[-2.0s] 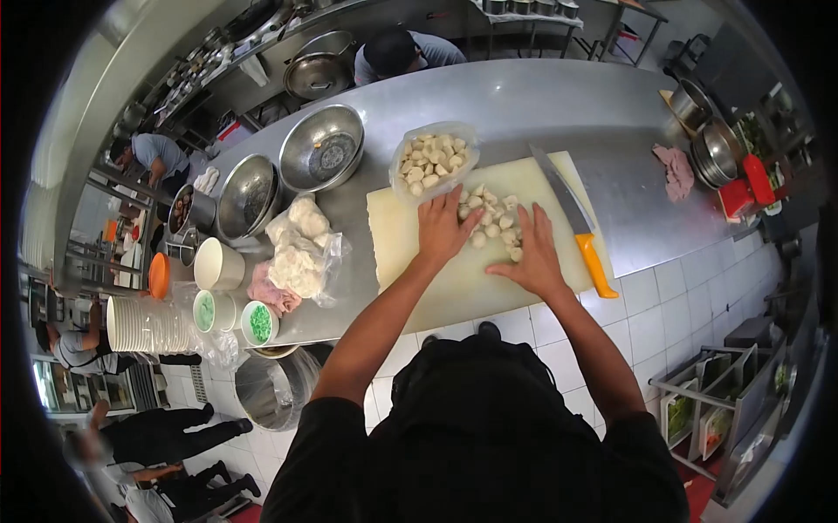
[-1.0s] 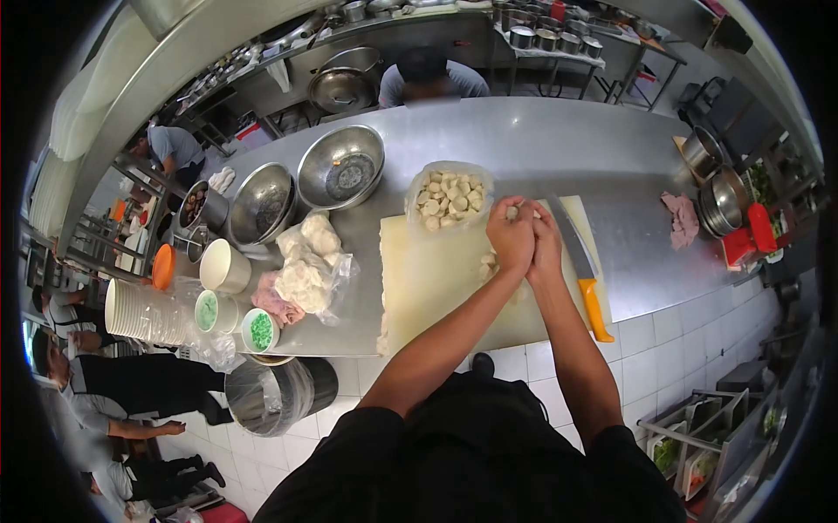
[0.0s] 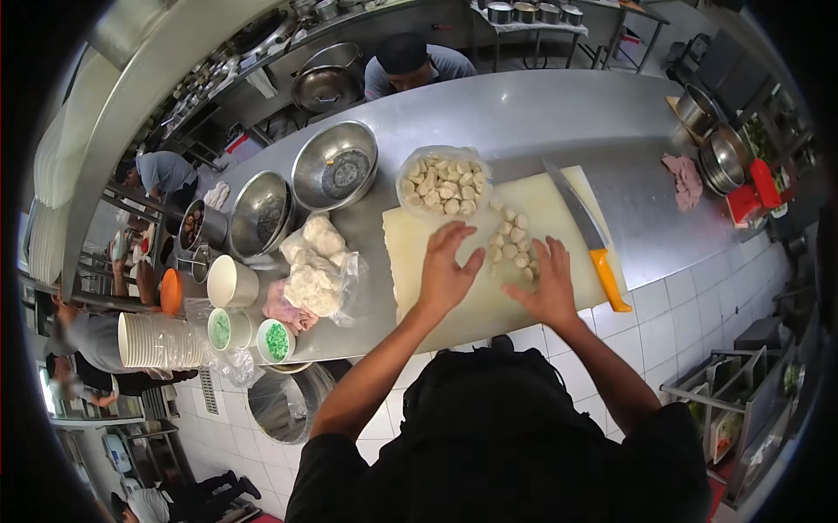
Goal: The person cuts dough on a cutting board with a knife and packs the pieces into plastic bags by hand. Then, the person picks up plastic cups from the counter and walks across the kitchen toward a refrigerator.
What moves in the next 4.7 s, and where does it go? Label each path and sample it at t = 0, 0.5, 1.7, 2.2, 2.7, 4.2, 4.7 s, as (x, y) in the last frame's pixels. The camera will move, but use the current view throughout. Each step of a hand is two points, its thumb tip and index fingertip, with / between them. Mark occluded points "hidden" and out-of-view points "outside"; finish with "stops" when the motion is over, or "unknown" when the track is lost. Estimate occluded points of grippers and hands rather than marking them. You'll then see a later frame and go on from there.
handful of cut dough pieces: (513, 243) (496, 247) (508, 259) (511, 254) (497, 255) (570, 270) (535, 267)
left hand: (479, 254)/(467, 224) (490, 264)/(473, 237) (451, 217)/(456, 221) (476, 254)/(460, 235) (486, 261)/(483, 242) (527, 277)/(528, 257) (521, 270)/(521, 256)
right hand: (508, 282)/(533, 237) (493, 259)/(486, 211) (465, 173)/(466, 168) (515, 264)/(528, 231) (494, 266)/(492, 245) (570, 243)/(562, 246) (534, 274)/(535, 263)

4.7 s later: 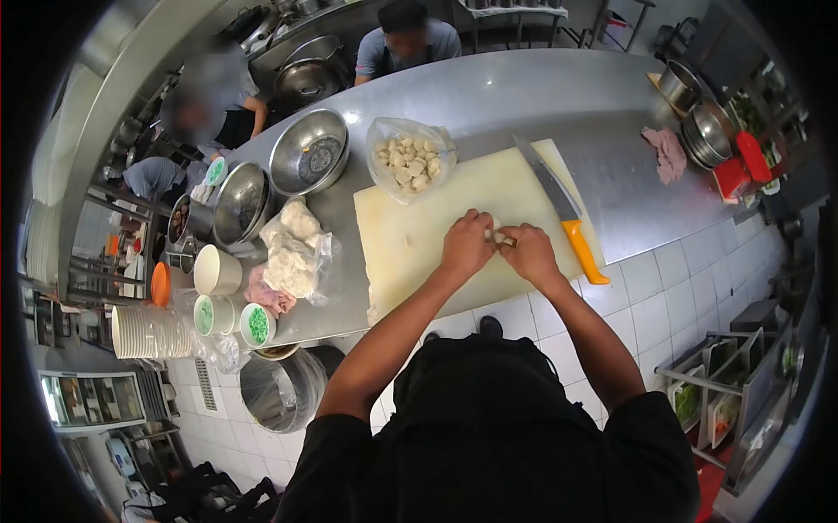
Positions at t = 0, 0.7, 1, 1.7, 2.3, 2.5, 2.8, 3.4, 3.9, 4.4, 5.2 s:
clear plastic bag of cut dough pieces: (409, 160) (409, 160) (409, 160) (409, 160) (409, 160) (409, 160) (409, 160) (405, 158) (405, 155) (419, 126) (478, 191)
handful of cut dough pieces: (501, 238) (499, 238) (496, 243) (526, 242) (529, 237) (535, 238) (526, 226) hidden hidden hidden hidden
left hand: (490, 243)/(488, 229) (475, 246)/(475, 229) (472, 252)/(472, 237) (470, 246)/(464, 236) (496, 222)/(499, 208) (492, 231)/(499, 218) (491, 241)/(488, 226) (388, 155)/(352, 142) (373, 157)/(364, 158) (329, 78)/(315, 78) (468, 254)/(441, 171)
right hand: (502, 246)/(504, 235) (501, 254)/(496, 236) (498, 257)/(491, 239) (532, 223)/(518, 215) (534, 213)/(525, 214) (538, 212)/(531, 212) (526, 200)/(520, 201) (408, 116)/(402, 125) (433, 127)/(434, 126) (486, 64)/(486, 60) (542, 154)/(547, 151)

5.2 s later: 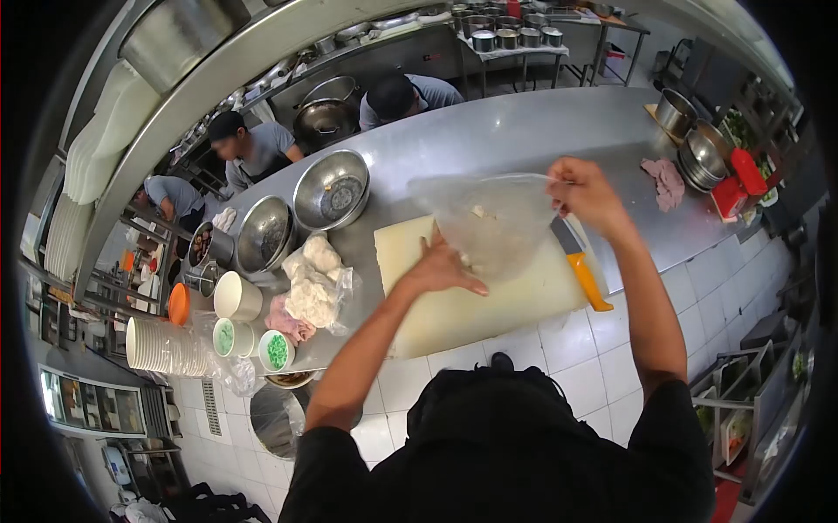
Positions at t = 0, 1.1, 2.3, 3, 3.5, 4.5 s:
clear plastic bag of cut dough pieces: (490, 229) (496, 249) (482, 310) (472, 263) (472, 266) (492, 264)
left hand: (482, 285)/(456, 211) (484, 240)/(481, 222) (456, 234)/(464, 218) (478, 254)/(486, 240) (483, 247)/(474, 232) (480, 265)/(474, 263)
right hand: (545, 192)/(549, 189) (528, 232)/(529, 225) (500, 209)/(508, 211) (491, 261)/(492, 253) (496, 247)/(498, 249) (504, 232)/(502, 228)

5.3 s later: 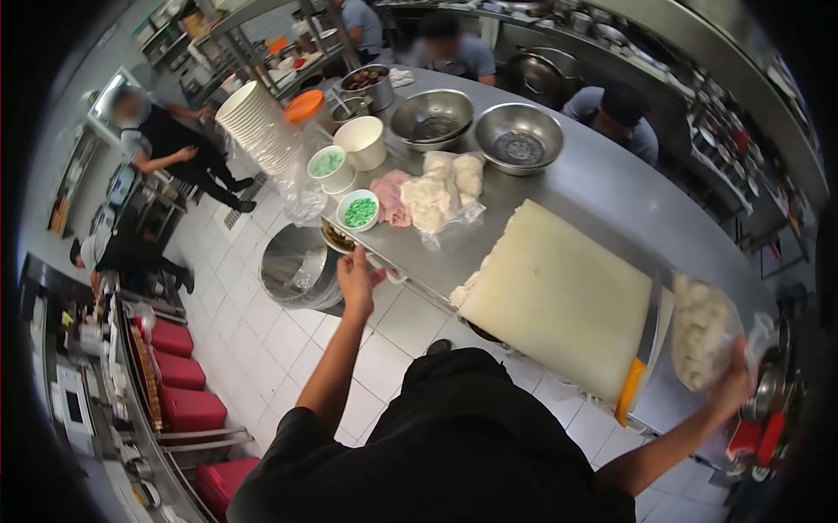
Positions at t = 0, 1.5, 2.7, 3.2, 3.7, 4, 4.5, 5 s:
clear plastic bag of cut dough pieces: (704, 333) (708, 385) stops
white cup of bright green jelly cubes: (359, 211) (469, 253) (671, 465) (461, 372) (339, 320) (380, 299) (489, 328) (523, 335)
left hand: (362, 246)/(364, 253) (419, 225)/(437, 224) (634, 350)/(643, 342) (400, 329)/(420, 321) (323, 319)/(328, 319) (369, 300)/(371, 304) (481, 315)/(481, 314) (515, 329)/(509, 333)
right hand: (740, 343)/(741, 339) (539, 288)/(539, 286) (543, 315)/(539, 316) (503, 334)/(496, 329) (414, 368)/(413, 366) (427, 395)/(427, 393) (487, 440)/(486, 437) (452, 473)/(452, 470)

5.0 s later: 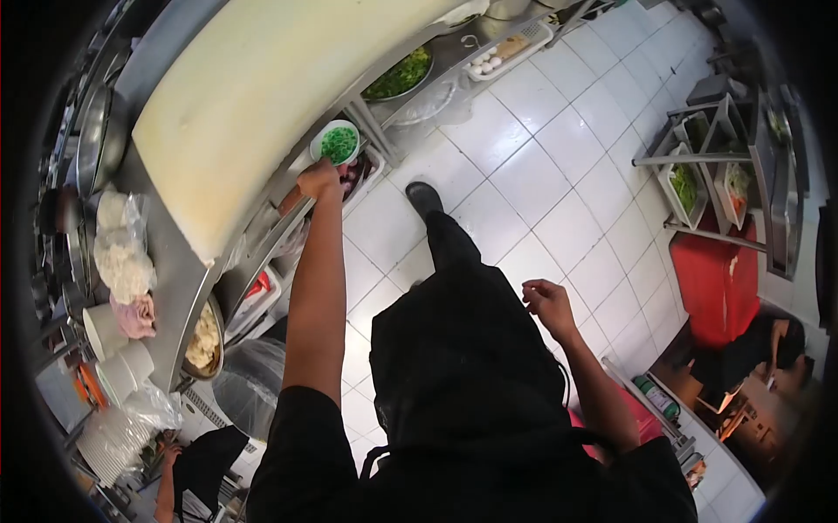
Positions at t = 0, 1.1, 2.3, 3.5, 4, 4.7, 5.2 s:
clear plastic bag of large dough lumps: (123, 265) (123, 265) (123, 265) (89, 277) (53, 265) (51, 221) (57, 179)
left hand: (323, 155)/(330, 163) (197, 138)/(181, 128) (213, 448)/(209, 452) (68, 314)/(62, 302) unknown
right hand: (526, 290)/(522, 288) outside (190, 64)/(196, 54) outside unknown

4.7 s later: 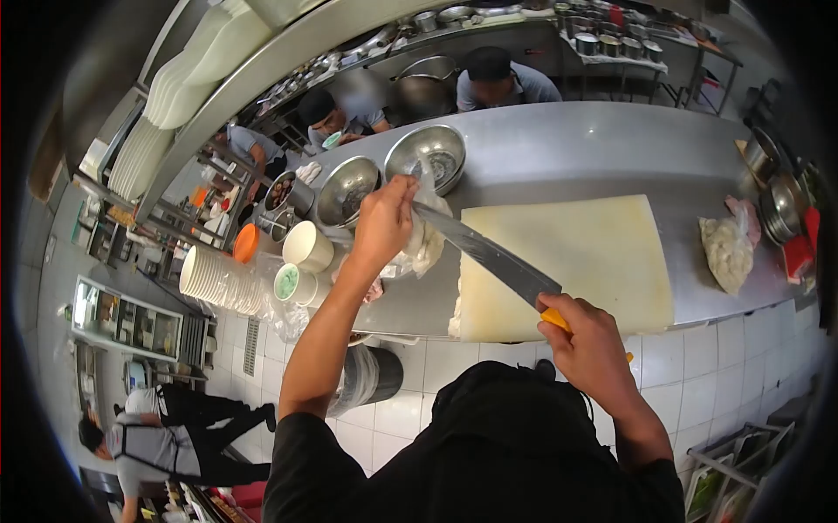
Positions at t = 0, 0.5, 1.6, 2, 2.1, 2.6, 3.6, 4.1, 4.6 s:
large knife with orange handle: (517, 275) (589, 224) (616, 261) stops
clear plastic bag of large dough lumps: (416, 235) (459, 250) (492, 264) (483, 266) (478, 266) (481, 262) (527, 265) (528, 262) (520, 243)
left hand: (409, 191)/(411, 183) (435, 209)/(437, 205) (495, 213)/(478, 219) (480, 198)/(472, 208) (475, 194)/(468, 206) (479, 172)/(471, 182) (496, 247)/(491, 237) (498, 235)/(496, 238) (476, 208)/(476, 214)
right hand: (547, 324)/(547, 301) (593, 261)/(595, 245) (500, 242)/(497, 236) (485, 248)/(489, 247) (483, 254)/(486, 254) (481, 280)/(489, 283) (553, 256)/(551, 239) (551, 257)/(553, 243) (575, 264)/(586, 252)

